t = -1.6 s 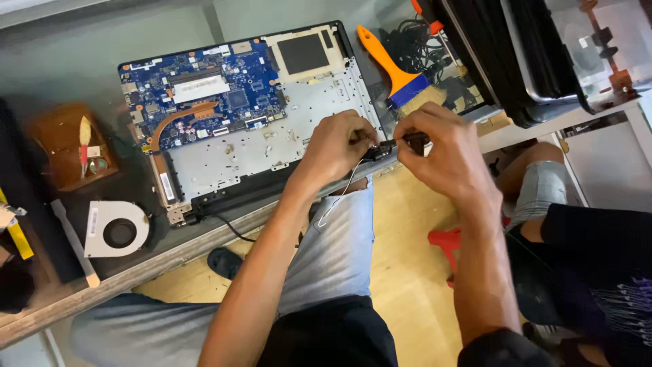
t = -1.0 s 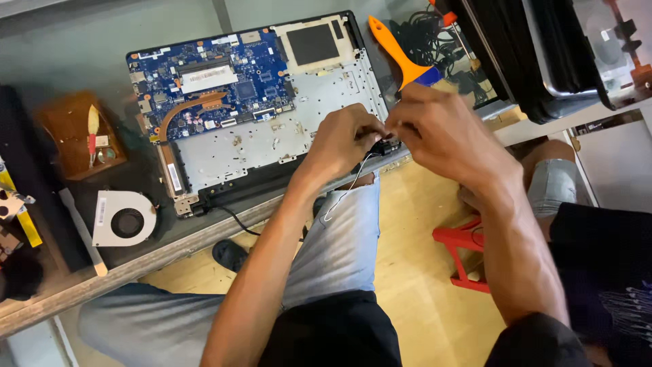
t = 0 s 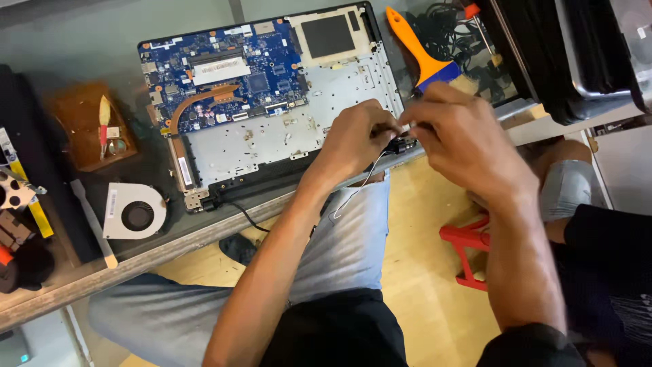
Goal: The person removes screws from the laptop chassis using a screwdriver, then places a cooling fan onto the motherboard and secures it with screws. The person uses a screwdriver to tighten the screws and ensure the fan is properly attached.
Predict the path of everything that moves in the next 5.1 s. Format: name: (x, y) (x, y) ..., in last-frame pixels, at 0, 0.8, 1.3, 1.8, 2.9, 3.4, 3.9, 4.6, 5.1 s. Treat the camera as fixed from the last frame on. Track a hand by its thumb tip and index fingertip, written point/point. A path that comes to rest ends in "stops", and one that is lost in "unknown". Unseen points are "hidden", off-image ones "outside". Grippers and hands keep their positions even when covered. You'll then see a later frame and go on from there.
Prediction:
black tweezers: (424, 126) (467, 88) (422, 84) (423, 81) (420, 82) (419, 84) (418, 83) (413, 83) (419, 81)
left hand: (390, 133)/(399, 134) (390, 138)/(393, 144) (401, 144)/(414, 139) (418, 139)/(420, 132) (104, 127)/(94, 127) (46, 124)/(71, 120) (44, 120)/(75, 123) (70, 105)/(69, 110) (76, 86)/(73, 90)
right hand: (421, 126)/(399, 123) (453, 72)/(448, 66) (427, 65)/(426, 60) (427, 62)/(425, 61) (423, 65)/(420, 64) (421, 69)/(417, 65) (420, 64)/(416, 65) (417, 65)/(416, 63) (426, 64)/(421, 61)

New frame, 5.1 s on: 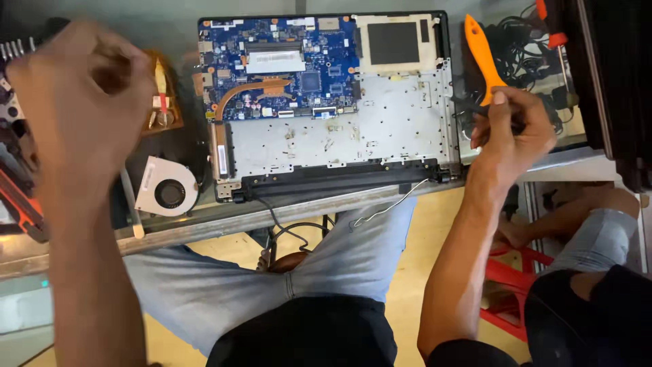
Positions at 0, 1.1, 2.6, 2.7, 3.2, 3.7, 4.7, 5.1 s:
black tweezers: (487, 113) (393, 203) (368, 201) (353, 190) (316, 177) (315, 172) (312, 175) (332, 178)
left hand: (138, 59)/(136, 64) (336, 189)/(331, 181) (300, 179)/(298, 169) (247, 163)/(252, 159) (108, 109)/(126, 105) (126, 115)/(136, 107) (157, 116)/(140, 101) (197, 174)/(177, 162)
right hand: (499, 96)/(494, 92) (413, 187)/(405, 183) (381, 180)/(374, 179) (369, 172)/(359, 170) (322, 169)/(327, 160) (322, 163)/(328, 158) (320, 165)/(324, 158) (347, 164)/(342, 161)

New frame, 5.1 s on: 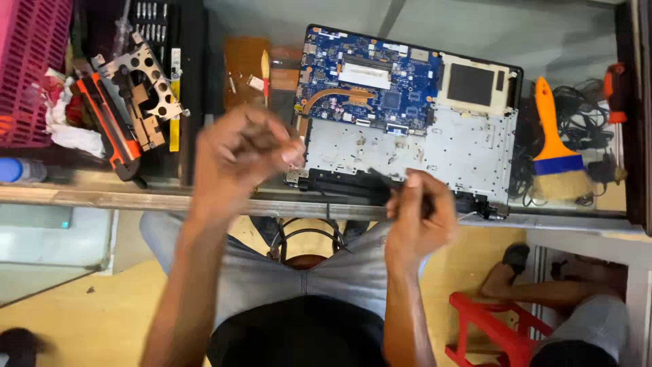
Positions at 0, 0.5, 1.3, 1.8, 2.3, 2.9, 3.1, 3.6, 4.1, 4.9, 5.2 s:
black tweezers: (397, 188) (442, 255) (424, 197) (406, 185) stops
left hand: (299, 153)/(287, 138) (380, 220)/(373, 208) (230, 141)/(264, 120) (199, 86)/(227, 59) (208, 99)/(238, 83) (210, 90)/(228, 92) (207, 87)/(224, 80) (216, 104)/(229, 85) (215, 96)/(234, 89) (267, 108)/(269, 108) (289, 139)/(286, 126)
right hand: (416, 178)/(411, 175) (473, 247)/(463, 240) (439, 189)/(435, 182) (421, 178)/(422, 174) (419, 179)/(419, 175) stops

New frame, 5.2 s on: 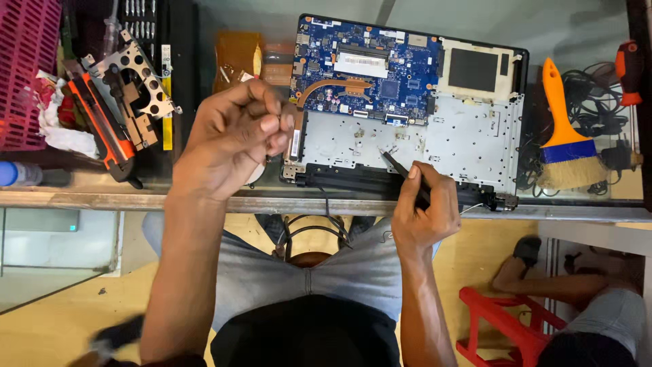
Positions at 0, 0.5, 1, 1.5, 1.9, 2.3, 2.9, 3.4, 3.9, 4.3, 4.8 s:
small yellow and red screwdriver: (257, 69) (257, 69) (257, 69) (257, 69) (257, 69) (242, 66) (236, 64) stops
left hand: (277, 129)/(274, 115) (290, 149)/(279, 130) (292, 149)/(281, 133) (203, 84)/(214, 77) (264, 99)/(244, 92) (227, 83)/(219, 84) (232, 93)/(239, 71) (201, 112)/(232, 90) (181, 128)/(198, 82) (246, 183)/(242, 170) (250, 172)/(252, 166)

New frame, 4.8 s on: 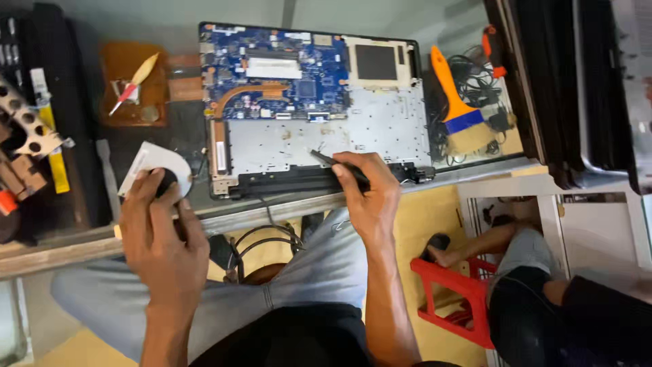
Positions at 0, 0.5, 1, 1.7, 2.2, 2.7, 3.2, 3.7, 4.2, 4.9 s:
black tweezers: (340, 167) (351, 154) (349, 158) (345, 163) (353, 205) (355, 211) (370, 212) (370, 213) (373, 214) (486, 177)
tiny metal screw: hidden hidden hidden hidden (318, 190) (317, 200) (334, 199) (335, 196) (338, 193) hidden
left hand: (178, 198)/(179, 191) (188, 207)/(185, 218) (105, 96)/(129, 87) (141, 97)/(160, 91) (310, 197)/(298, 187) (316, 204)/(312, 193) (338, 201)/(331, 192) (335, 198)/(324, 190) (351, 202)/(340, 176) (419, 187)/(421, 162)
right hand: (338, 165)/(336, 158) (356, 155)/(354, 147) (358, 160)/(356, 152) (353, 161)/(347, 156) (360, 204)/(352, 196) (359, 208)/(352, 204) (375, 202)/(365, 201) (379, 203)/(368, 203) (382, 210)/(370, 211) (465, 168)/(471, 167)

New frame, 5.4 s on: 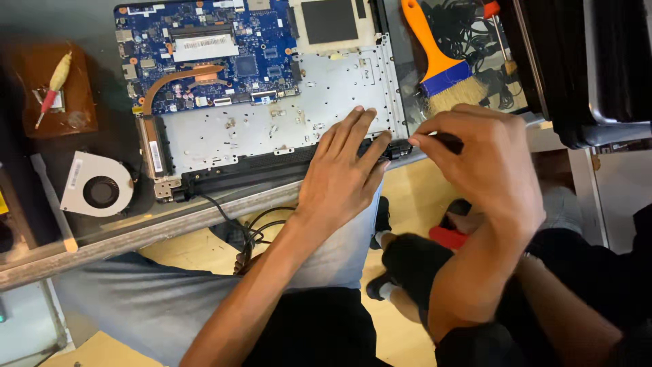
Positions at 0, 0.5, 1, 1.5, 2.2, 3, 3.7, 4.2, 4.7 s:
black tweezers: (438, 141) (445, 143) (442, 140) (445, 142) (429, 138) (420, 135) (418, 135) stops
tiny metal screw: hidden hidden hidden hidden (383, 133) (379, 124) (376, 124) (373, 121) (374, 129)
left hand: (384, 162)/(386, 136) (363, 143)/(380, 128) (375, 140)/(390, 117) (362, 126)/(378, 132) (377, 135)/(380, 132) (376, 119)/(378, 120) (374, 116)/(378, 116) (373, 115)/(376, 114) (374, 122)/(376, 122)
right hand: (414, 139)/(419, 134) (417, 140)/(423, 135) (422, 131)/(429, 129) (428, 135)/(431, 132) (416, 126)/(421, 127) (419, 124)/(421, 128) (425, 122)/(419, 129) (425, 120)/(417, 126) (413, 124)/(416, 129)

